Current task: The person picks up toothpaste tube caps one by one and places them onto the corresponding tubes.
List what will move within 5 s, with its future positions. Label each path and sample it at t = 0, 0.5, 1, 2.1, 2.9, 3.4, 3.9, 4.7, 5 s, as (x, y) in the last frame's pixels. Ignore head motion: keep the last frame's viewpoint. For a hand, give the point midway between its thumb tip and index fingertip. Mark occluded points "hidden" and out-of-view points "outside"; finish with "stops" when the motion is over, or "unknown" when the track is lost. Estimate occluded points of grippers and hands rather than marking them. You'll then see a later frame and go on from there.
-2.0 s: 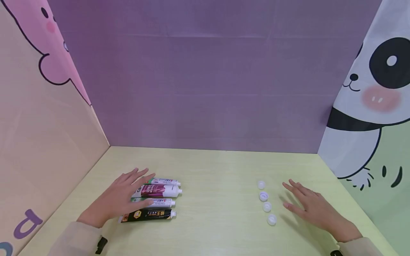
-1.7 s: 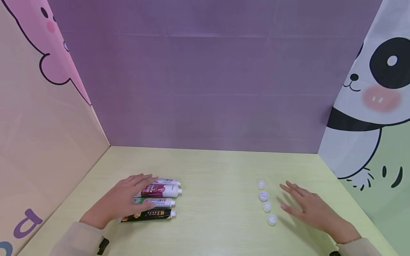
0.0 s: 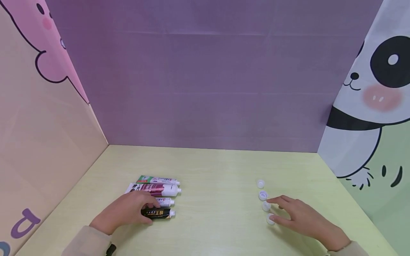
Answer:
black toothpaste tube: (152, 213) (153, 215) (157, 212) (173, 205) (184, 203) (191, 201) (197, 201) (202, 200) (205, 201)
white toothpaste cap: (270, 219) (270, 219) (271, 218) (268, 217) (258, 210) (247, 206) (243, 203) (236, 202) (233, 203)
left hand: (152, 214) (153, 216) (157, 211) (172, 206) (183, 202) (190, 201) (195, 201) (201, 200) (204, 201)
right hand: (262, 208) (261, 212) (261, 215) (259, 215) (249, 210) (240, 206) (238, 203) (228, 201) (227, 203)

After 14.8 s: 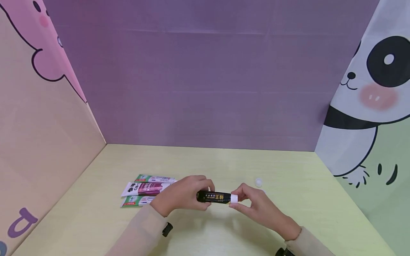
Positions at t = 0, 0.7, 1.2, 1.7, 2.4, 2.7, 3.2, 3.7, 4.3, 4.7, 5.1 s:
black toothpaste tube: (208, 197) (212, 201) (214, 206) (214, 213) (215, 219) stops
white toothpaste cap: (234, 198) (242, 203) (243, 208) (243, 215) (242, 220) stops
green and white toothpaste tube: (144, 201) (144, 201) (144, 201) (144, 201) (144, 201) (144, 201) (144, 201) (144, 201) (144, 201) (144, 201) (157, 199)
left hand: (205, 197) (194, 201) (194, 205) (195, 212) (194, 218) (195, 218) (195, 218) (189, 209) (169, 197) (160, 196) (156, 200)
right hand: (226, 200) (233, 206) (235, 208) (235, 215) (234, 221) (234, 221) (233, 219) (236, 213) (243, 206) (245, 203) (250, 200)

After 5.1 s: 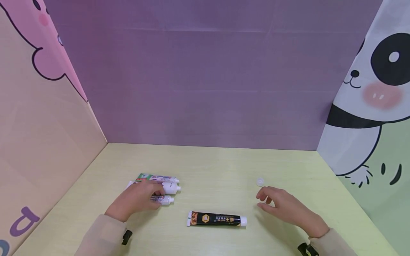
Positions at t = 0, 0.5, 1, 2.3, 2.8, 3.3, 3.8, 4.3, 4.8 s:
green and white toothpaste tube: (158, 200) (158, 201) (158, 201) (165, 195) (173, 194) (179, 195) (187, 196) (192, 197) (198, 198)
white toothpaste cap: (266, 202) (266, 202) (266, 203) (265, 203) (264, 202) (261, 202) (255, 200) (249, 201) (244, 200)
left hand: (157, 199) (155, 200) (154, 201) (164, 194) (171, 194) (178, 194) (185, 195) (191, 196) (197, 197)
right hand: (251, 200) (255, 199) (256, 201) (257, 203) (256, 201) (253, 200) (247, 200) (242, 200) (238, 199)

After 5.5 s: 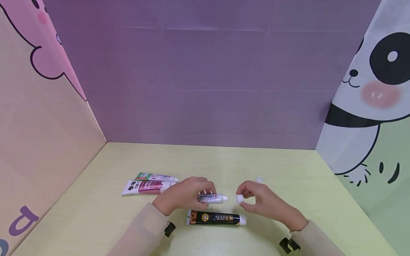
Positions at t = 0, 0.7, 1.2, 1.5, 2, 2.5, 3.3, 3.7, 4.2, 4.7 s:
white toothpaste cap: (240, 198) (235, 199) (233, 198) (232, 197) stops
right hand: (232, 198) (228, 199) (227, 198) (226, 198) (228, 196) (229, 196) (226, 196) stops

